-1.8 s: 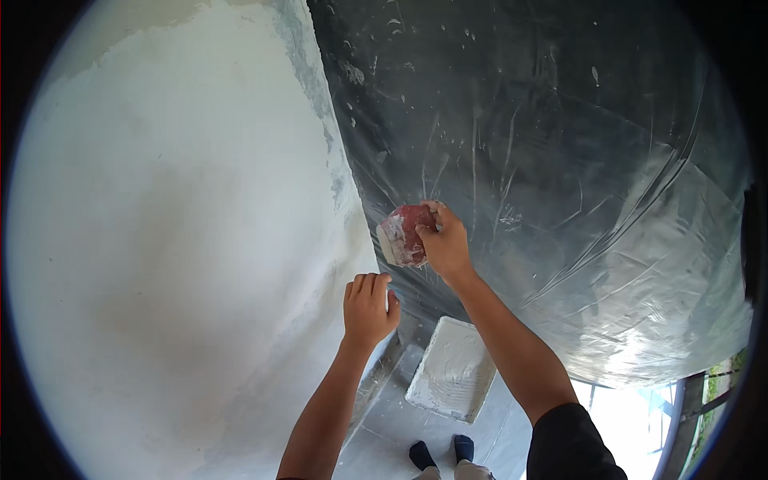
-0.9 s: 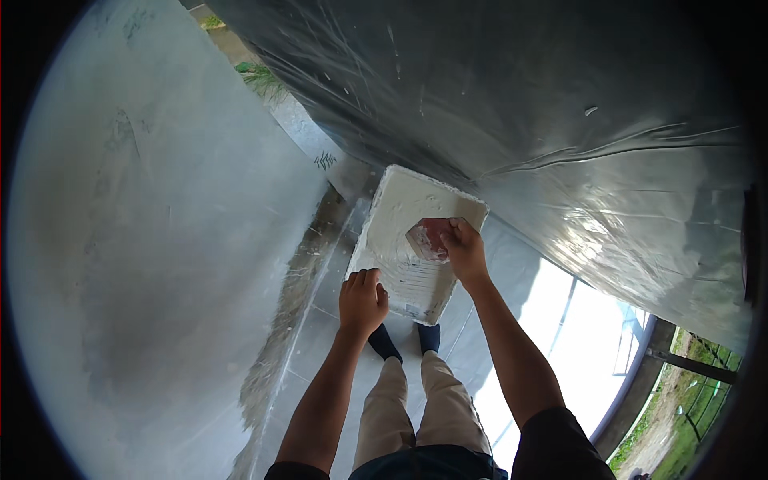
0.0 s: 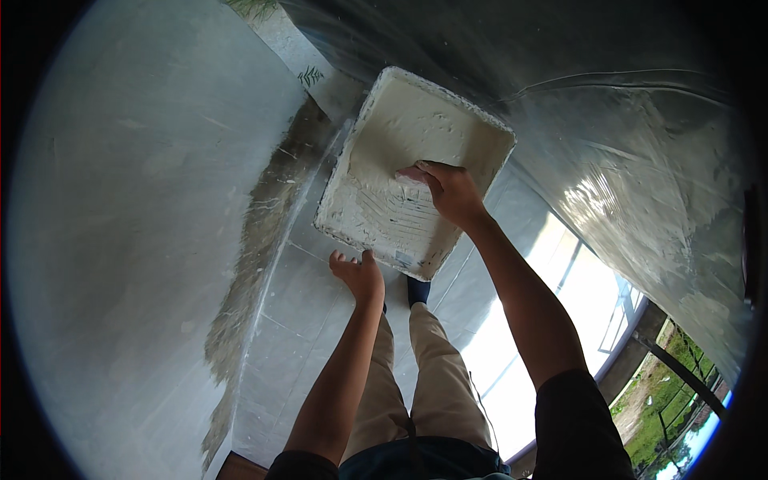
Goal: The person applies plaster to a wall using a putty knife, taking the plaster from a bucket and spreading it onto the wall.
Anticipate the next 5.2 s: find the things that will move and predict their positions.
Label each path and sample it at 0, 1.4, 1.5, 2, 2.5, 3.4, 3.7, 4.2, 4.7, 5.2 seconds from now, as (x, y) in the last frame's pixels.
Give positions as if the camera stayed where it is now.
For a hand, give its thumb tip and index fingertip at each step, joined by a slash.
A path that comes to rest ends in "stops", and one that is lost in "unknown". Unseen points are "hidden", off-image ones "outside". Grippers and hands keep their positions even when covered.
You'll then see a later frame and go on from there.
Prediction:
red plastic putty knife: (414, 175) (415, 186) (405, 176) (392, 180) (420, 215) outside hidden hidden hidden hidden
left hand: (365, 251)/(338, 248) (363, 238)/(364, 239) (363, 238)/(364, 240) (362, 241)/(363, 243) (353, 248)/(347, 246) (91, 161)/(48, 130) unknown
right hand: (432, 176)/(419, 165) (421, 174)/(415, 162) (414, 168)/(407, 155) (395, 166)/(386, 159) (423, 201)/(418, 189) outside unknown

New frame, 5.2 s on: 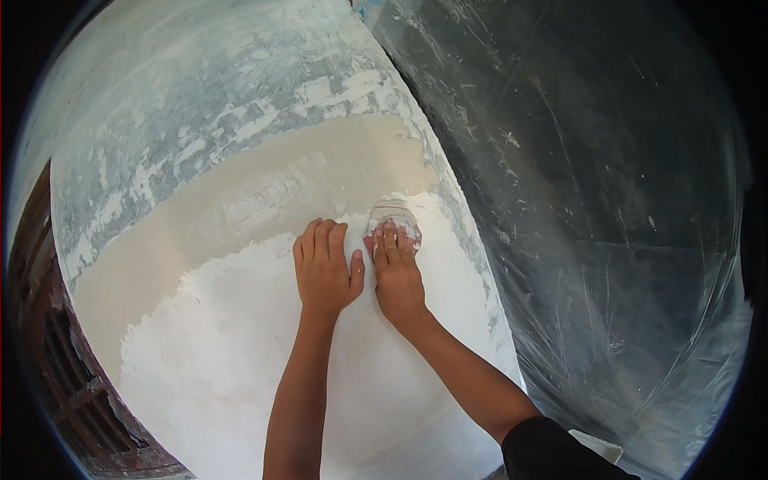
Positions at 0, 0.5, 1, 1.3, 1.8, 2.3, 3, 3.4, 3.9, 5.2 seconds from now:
red plastic putty knife: (391, 224) (390, 192) (400, 194) (390, 197) (405, 192) (411, 188) (392, 210) (365, 180) (401, 198) (427, 198)
left hand: (355, 252)/(342, 223) (360, 262)/(354, 233) (363, 260)/(357, 231) (361, 261)/(355, 233) (363, 261)/(356, 233) (363, 261)/(355, 233) (362, 262)/(354, 234) (362, 262)/(355, 234) (359, 262)/(350, 233) (355, 262)/(345, 235)
right hand: (386, 264)/(382, 233) (413, 189)/(414, 151) (425, 189)/(430, 152) (418, 190)/(417, 151) (428, 188)/(440, 156) (431, 186)/(446, 158) (420, 205)/(422, 169) (397, 178)/(407, 143) (421, 195)/(428, 162) (443, 196)/(453, 166)

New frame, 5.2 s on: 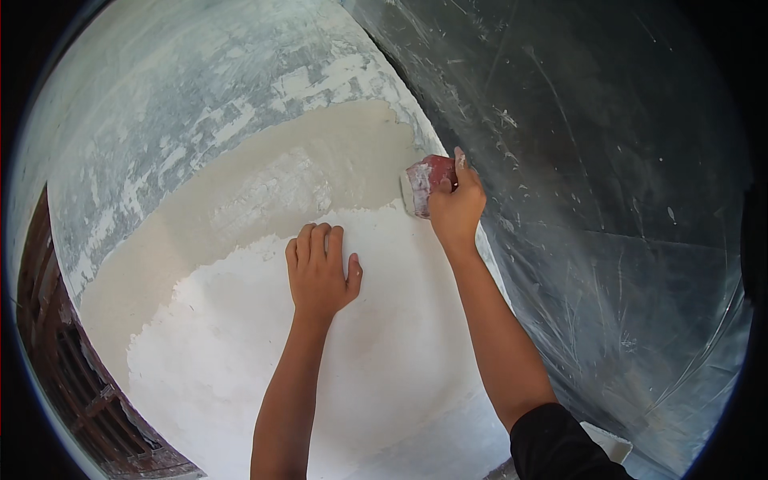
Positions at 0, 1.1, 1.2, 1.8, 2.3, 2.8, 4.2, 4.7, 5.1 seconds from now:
red plastic putty knife: (426, 186) (429, 190) (446, 191) (399, 207) (424, 187) (450, 185) (492, 279) (546, 373) (572, 433)
right hand: (443, 183)/(453, 150) (446, 186)/(457, 152) (459, 190)/(470, 156) (427, 203)/(432, 166) (444, 182)/(455, 150) (457, 185)/(475, 154) (510, 276)/(523, 251) (559, 371)/(572, 349) (581, 431)/(590, 412)

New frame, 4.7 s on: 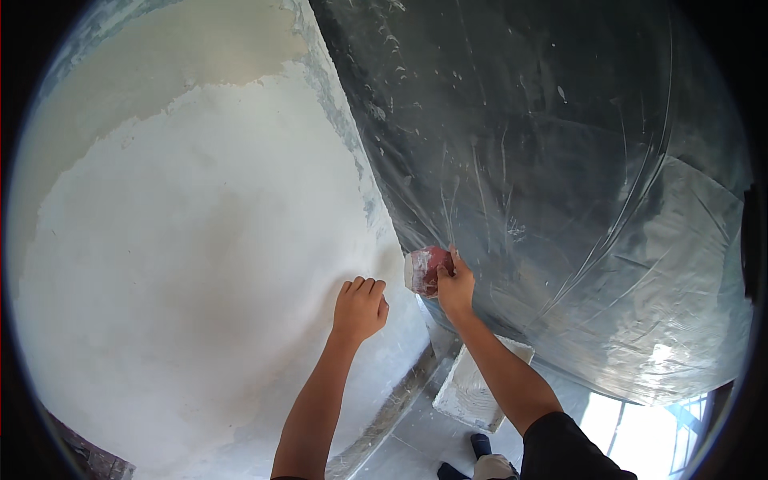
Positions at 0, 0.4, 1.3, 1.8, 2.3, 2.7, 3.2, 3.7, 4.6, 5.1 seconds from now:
red plastic putty knife: (427, 271) (468, 335) (493, 393) (474, 379) (470, 381) (469, 383) (474, 394) (464, 394) (389, 263) (344, 125)
left hand: (379, 298)/(382, 292) (429, 358)/(431, 351) (468, 426)/(461, 409) (458, 423)/(448, 425) (455, 418)/(454, 422) unknown
right hand: (441, 268)/(451, 246) (477, 332)/(482, 313) (501, 392)/(499, 386) (484, 377)/(478, 371) (478, 377)/(471, 372) (475, 376)/(469, 371) (480, 386)/(479, 380) (472, 388)/(467, 384) (403, 272)/(395, 257) (354, 136)/(351, 118)

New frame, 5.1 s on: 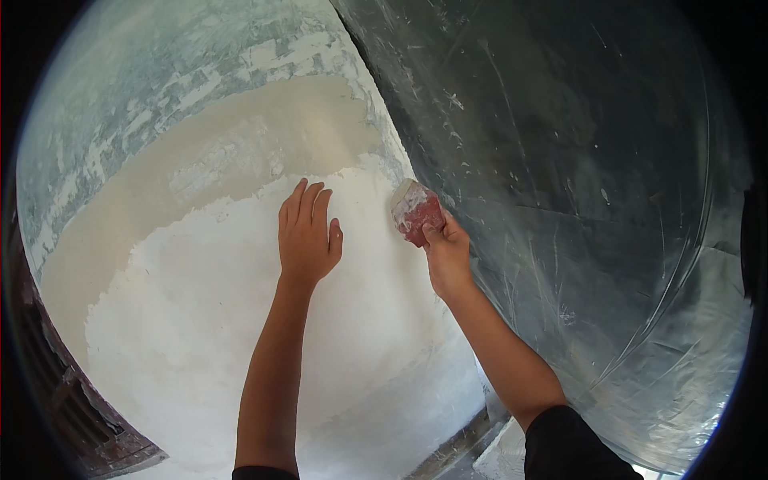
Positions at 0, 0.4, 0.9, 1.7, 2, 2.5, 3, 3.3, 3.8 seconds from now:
red plastic putty knife: (416, 212) (385, 165) (373, 193) (369, 151) (369, 153) (381, 154) (401, 129) (399, 131) (392, 147)
right hand: (424, 225)/(423, 205) (395, 194)/(394, 164) (375, 224)/(363, 195) (398, 140)/(391, 107) (401, 136)/(398, 104) (404, 147)/(410, 117) (411, 128)/(411, 97) (413, 132)/(414, 101) (397, 133)/(380, 131)

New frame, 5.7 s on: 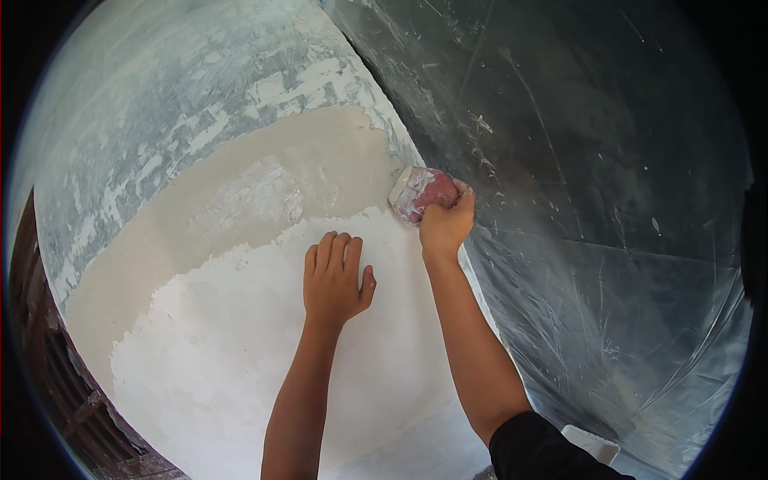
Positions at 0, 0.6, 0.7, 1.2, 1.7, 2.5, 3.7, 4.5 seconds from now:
red plastic putty knife: (421, 196) (419, 195) (431, 200) (408, 188) (431, 187) (407, 181) (446, 207) (523, 339)
right hand: (435, 197)/(448, 181) (437, 196)/(447, 177) (446, 199)/(454, 179) (432, 185)/(437, 163) (441, 184)/(444, 163) (430, 172)/(428, 151) (460, 207)/(470, 192) (541, 335)/(547, 318)

